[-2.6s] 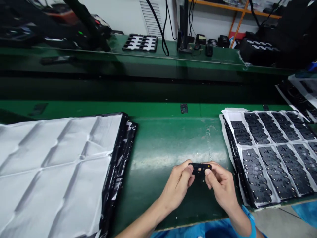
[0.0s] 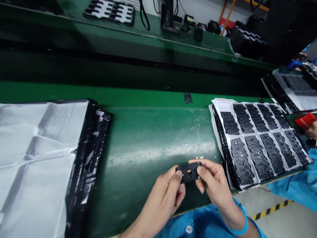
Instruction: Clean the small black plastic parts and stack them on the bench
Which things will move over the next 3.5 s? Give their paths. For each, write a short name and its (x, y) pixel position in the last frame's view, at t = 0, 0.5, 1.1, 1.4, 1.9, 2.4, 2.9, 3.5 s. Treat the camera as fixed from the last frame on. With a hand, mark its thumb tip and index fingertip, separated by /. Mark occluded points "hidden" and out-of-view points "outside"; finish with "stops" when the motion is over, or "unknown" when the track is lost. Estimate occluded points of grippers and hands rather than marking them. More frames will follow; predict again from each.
small black plastic part: (189, 172) (190, 173) (188, 174) (189, 157) (225, 111) (223, 112) (226, 115) (222, 111)
left hand: (183, 168)/(182, 192) (183, 171)/(182, 194) (180, 168)/(177, 186) (187, 156)/(186, 164) (228, 108)/(232, 107) (220, 117)/(224, 113) (226, 123)/(229, 116) (221, 115)/(224, 109)
right hand: (195, 165)/(186, 166) (197, 161)/(190, 167) (193, 167)/(185, 170) (187, 171)/(183, 167) (198, 171)/(190, 168) (195, 172)/(187, 168) stops

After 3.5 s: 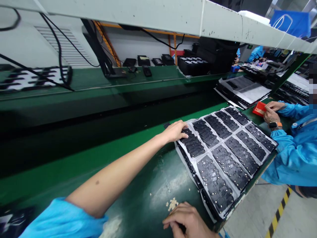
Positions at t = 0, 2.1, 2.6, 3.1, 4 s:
small black plastic part: hidden outside outside (17, 162) (167, 224)
left hand: (187, 137)/(188, 130) outside unknown

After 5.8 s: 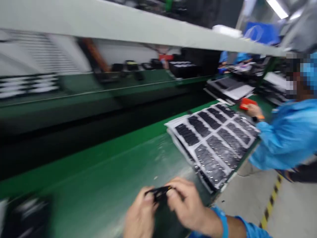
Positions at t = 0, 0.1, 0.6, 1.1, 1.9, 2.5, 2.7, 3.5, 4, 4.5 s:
small black plastic part: (159, 194) (160, 194) (160, 197) (159, 200) (164, 187) (160, 195) (160, 197) (158, 201) (156, 206) (159, 207)
left hand: (155, 190)/(157, 197) (151, 193)/(157, 203) (146, 197)/(151, 214) (146, 199)/(150, 214) (152, 201)/(158, 187) (156, 197)/(162, 211) (156, 200)/(160, 217) (149, 201)/(151, 223) (146, 202)/(151, 226) (150, 207)/(155, 231)
right hand: (169, 193)/(160, 199) (169, 191)/(161, 199) (169, 193)/(159, 199) (168, 197)/(156, 202) (172, 184)/(165, 185) (168, 186)/(164, 194) (167, 186)/(163, 195) (163, 192)/(162, 202) (163, 200)/(155, 208) (164, 193)/(163, 201)

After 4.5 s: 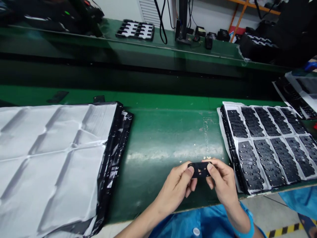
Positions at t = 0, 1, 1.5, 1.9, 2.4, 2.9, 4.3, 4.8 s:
small black plastic part: (200, 170) (197, 164) (231, 106) (228, 109) (232, 113) hidden hidden hidden
small black plastic part: (99, 99) (99, 99) (99, 99) (99, 99) hidden hidden hidden (185, 124)
left hand: (195, 166)/(192, 185) (197, 163)/(191, 173) (233, 105)/(232, 107) (229, 111)/(234, 107) (231, 120)/(236, 113) (236, 132)/(241, 123) (132, 98)/(126, 96) (180, 127)/(179, 130)
right hand: (208, 163)/(201, 167) (199, 169)/(196, 166) (205, 174)/(196, 168) unknown

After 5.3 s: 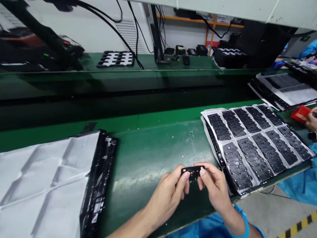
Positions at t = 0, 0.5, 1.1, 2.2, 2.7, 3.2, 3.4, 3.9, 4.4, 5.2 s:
small black plastic part: (193, 172) (195, 172) (193, 171) (191, 172) (195, 167) (189, 167) (191, 168) (190, 170) (190, 174) (187, 175)
left hand: (189, 173)/(188, 188) (191, 176)/(191, 189) (190, 174)/(189, 187) (181, 168)/(181, 181) (184, 168)/(190, 164) (188, 167)/(189, 164) (186, 167)/(188, 165) (184, 171)/(189, 170) (182, 171)/(187, 173) (180, 170)/(185, 174)
right hand: (200, 169)/(193, 169) (202, 167)/(195, 171) (199, 169)/(193, 171) (196, 173)/(189, 174) (199, 166)/(193, 169) (200, 167)/(193, 162) (200, 167)/(192, 163) (198, 166)/(191, 167) (196, 167)/(191, 169) (194, 171)/(188, 172)

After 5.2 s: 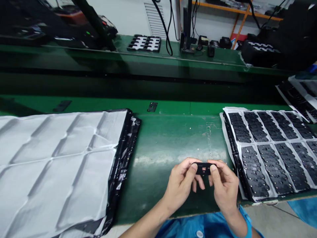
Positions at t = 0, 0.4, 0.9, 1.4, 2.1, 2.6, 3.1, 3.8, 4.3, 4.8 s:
small black plastic part: (203, 169) (201, 170) (202, 172) (204, 172) (206, 164) (232, 111) (231, 115) hidden hidden hidden
black tray with white liner: (57, 164) (57, 164) (57, 164) (57, 164) (57, 164) (57, 164) (57, 164) (57, 164) outside hidden
left hand: (201, 162)/(203, 167) (198, 163)/(201, 167) (200, 166)/(202, 171) (201, 167)/(201, 171) (203, 156)/(201, 159) (237, 108)/(237, 108) (233, 117)/(230, 116) (189, 103)/(188, 102) (87, 220)/(90, 225) outside
right hand: (212, 166)/(205, 165) (209, 168)/(204, 165) (209, 163)/(203, 166) (210, 164)/(204, 169) (206, 170)/(203, 165) (202, 176)/(196, 175) unknown

